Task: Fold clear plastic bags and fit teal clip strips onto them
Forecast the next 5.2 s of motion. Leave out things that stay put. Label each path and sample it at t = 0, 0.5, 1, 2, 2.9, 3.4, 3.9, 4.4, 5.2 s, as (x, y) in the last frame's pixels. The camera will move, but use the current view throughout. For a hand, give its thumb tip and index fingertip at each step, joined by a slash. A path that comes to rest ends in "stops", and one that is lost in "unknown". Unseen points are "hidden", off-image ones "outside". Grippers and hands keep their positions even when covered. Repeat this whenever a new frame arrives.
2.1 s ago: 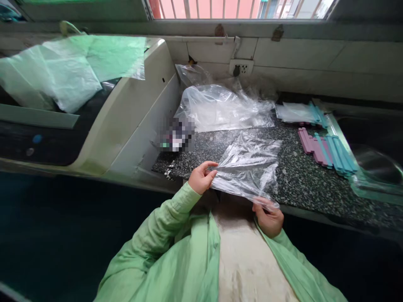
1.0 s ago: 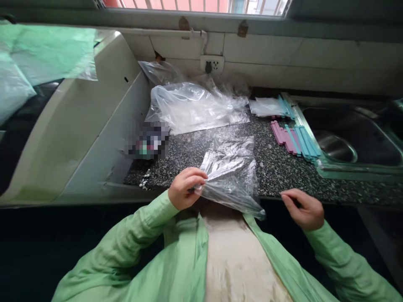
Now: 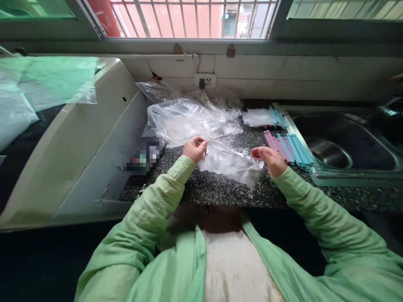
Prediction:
clear plastic bag: (230, 162) (228, 159) (228, 162) (221, 167) (223, 176) (226, 180) (227, 180) (229, 179) (217, 192)
left hand: (206, 142)/(205, 144) (203, 147)/(200, 146) (202, 174)/(203, 155) (199, 184)/(203, 182) (209, 208)/(207, 196) (210, 209)/(210, 201) (207, 203)/(210, 203) (218, 214)/(217, 205) (191, 206)/(195, 206)
right hand: (259, 150)/(251, 154) (248, 148)/(247, 151) (247, 146)/(248, 148) (242, 183)/(248, 178) (253, 188)/(255, 190) (247, 178)/(245, 177) (237, 160)/(237, 161) (228, 202)/(226, 202) (242, 202)/(236, 203)

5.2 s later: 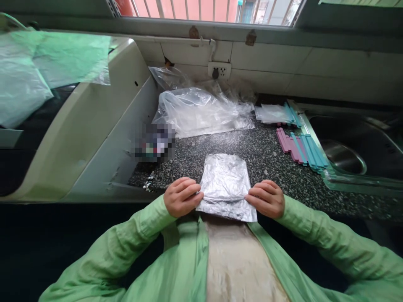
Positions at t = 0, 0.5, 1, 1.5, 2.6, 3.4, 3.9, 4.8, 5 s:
clear plastic bag: (226, 186) (232, 192) (230, 190) (227, 171) (224, 168) (235, 162) (237, 148) (238, 136) (237, 137)
left hand: (200, 197)/(204, 197) (212, 197)/(215, 188) (208, 189)/(213, 187) (209, 177)/(203, 184) (214, 187)/(209, 178) (220, 160)/(219, 161) (228, 139)/(224, 145) (222, 137)/(219, 145) (221, 137)/(217, 145)
right hand: (251, 198)/(245, 199) (254, 197)/(249, 196) (248, 182)/(245, 183) (245, 174)/(250, 180) (246, 181)/(245, 183) (255, 157)/(252, 159) (261, 135)/(263, 139) (256, 114)/(257, 118) (256, 117)/(257, 120)

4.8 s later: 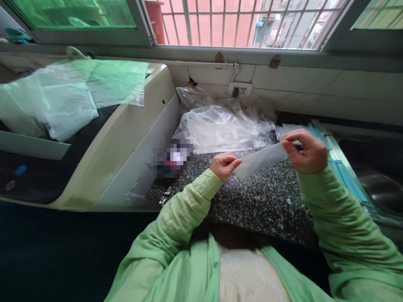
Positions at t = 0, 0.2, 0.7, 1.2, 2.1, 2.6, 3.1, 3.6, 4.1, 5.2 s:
clear plastic bag: (261, 160) (260, 161) (250, 171) (251, 173) (250, 175) (256, 174) stops
left hand: (243, 160)/(238, 166) (242, 160)/(237, 166) (246, 169)/(240, 171) (246, 168)/(241, 169) (249, 169)/(246, 170) (247, 167)/(244, 169) (248, 166)/(244, 164) (253, 170)/(249, 171) stops
right hand: (283, 141)/(284, 144) (283, 143)/(283, 146) (249, 169)/(248, 162) (256, 163)/(259, 168) (254, 165)/(258, 171) (266, 164)/(268, 166) (266, 162)/(267, 167) (259, 166)/(263, 171) (262, 168)/(265, 165) (259, 165)/(261, 169)

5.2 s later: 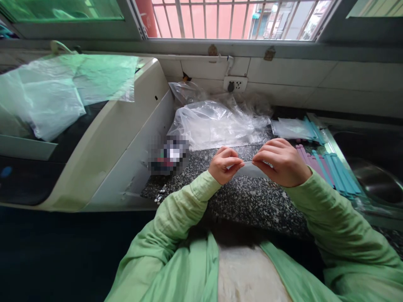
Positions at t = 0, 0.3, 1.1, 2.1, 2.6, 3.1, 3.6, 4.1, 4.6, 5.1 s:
clear plastic bag: (249, 169) (249, 169) (249, 166) (247, 164) (245, 163) (244, 159) (245, 157) (245, 154) (247, 158) (244, 158)
left hand: (245, 163)/(244, 164) (244, 164)/(243, 165) (242, 161)/(241, 162) (248, 149)/(244, 154) (245, 147)/(243, 153) (242, 142)/(237, 148) (240, 142)/(231, 149) (246, 146)/(234, 150) (248, 156)/(246, 147) (240, 149)/(235, 152)
right hand: (254, 160)/(255, 163) (253, 160)/(255, 163) (256, 156)/(258, 159) (257, 156)/(261, 152) (259, 151)/(261, 156) (258, 154)/(262, 149) (262, 146)/(266, 131) (263, 143)/(263, 145) (263, 146)/(264, 149) (262, 147)/(264, 151)

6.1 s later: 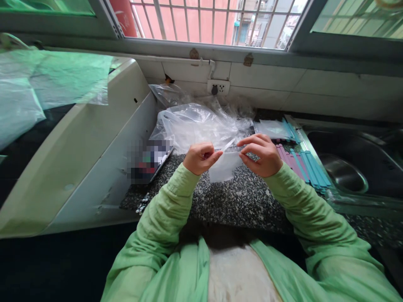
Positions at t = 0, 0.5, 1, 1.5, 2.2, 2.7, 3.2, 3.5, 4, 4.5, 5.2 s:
clear plastic bag: (224, 164) (225, 169) (224, 170) (226, 176) (222, 169) (223, 164) (223, 163) (222, 162) (224, 163) (225, 170) (228, 167)
left hand: (224, 153)/(210, 161) (228, 161)/(212, 167) (229, 161)/(211, 167) (234, 167)/(212, 169) (222, 152)/(210, 156) (221, 150)/(212, 149) (219, 151)/(219, 139) (220, 151)/(219, 141) (221, 149)/(218, 146) (229, 156)/(227, 158) (228, 154)/(224, 159)
right hand: (240, 154)/(242, 157) (238, 155)/(238, 159) (237, 153)/(238, 157) (236, 155)/(236, 159) (239, 155)/(239, 160) (241, 150)/(242, 152) (241, 149)/(236, 142) (237, 153)/(235, 145) (241, 148)/(240, 152) (233, 158)/(235, 154) (240, 151)/(241, 154)

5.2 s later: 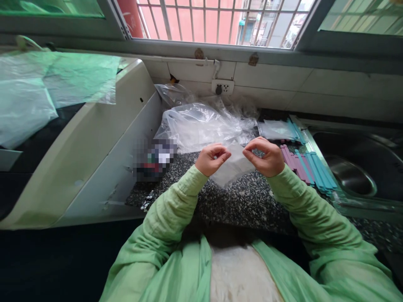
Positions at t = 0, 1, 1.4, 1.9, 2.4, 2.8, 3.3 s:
clear plastic bag: (232, 166) (236, 168) (242, 164) (253, 160) (255, 157) (255, 153) (255, 150)
left hand: (232, 153)/(227, 159) (238, 160)/(231, 165) (236, 155)/(230, 164) (238, 164)/(230, 167) (238, 162)/(226, 165) (240, 166)/(230, 167) (241, 169)/(235, 161)
right hand: (244, 150)/(245, 154) (242, 152)/(243, 151) (253, 142)/(254, 145) (264, 135)/(266, 139) (267, 133)/(269, 137) (274, 130)/(275, 132) (274, 132)/(275, 133)

